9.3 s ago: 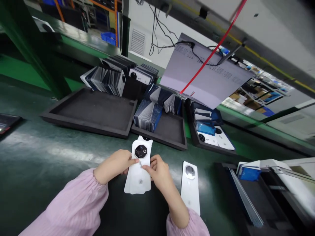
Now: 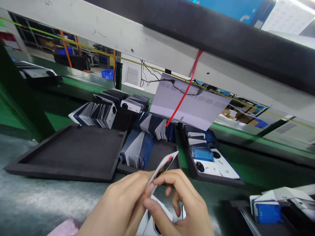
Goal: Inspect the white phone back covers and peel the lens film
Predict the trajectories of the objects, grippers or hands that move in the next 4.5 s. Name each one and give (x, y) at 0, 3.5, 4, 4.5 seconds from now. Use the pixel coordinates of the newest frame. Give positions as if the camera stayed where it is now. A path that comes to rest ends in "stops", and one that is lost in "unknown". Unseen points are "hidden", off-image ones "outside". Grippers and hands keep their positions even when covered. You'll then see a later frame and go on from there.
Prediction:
white phone back cover: (155, 224) hidden hidden outside

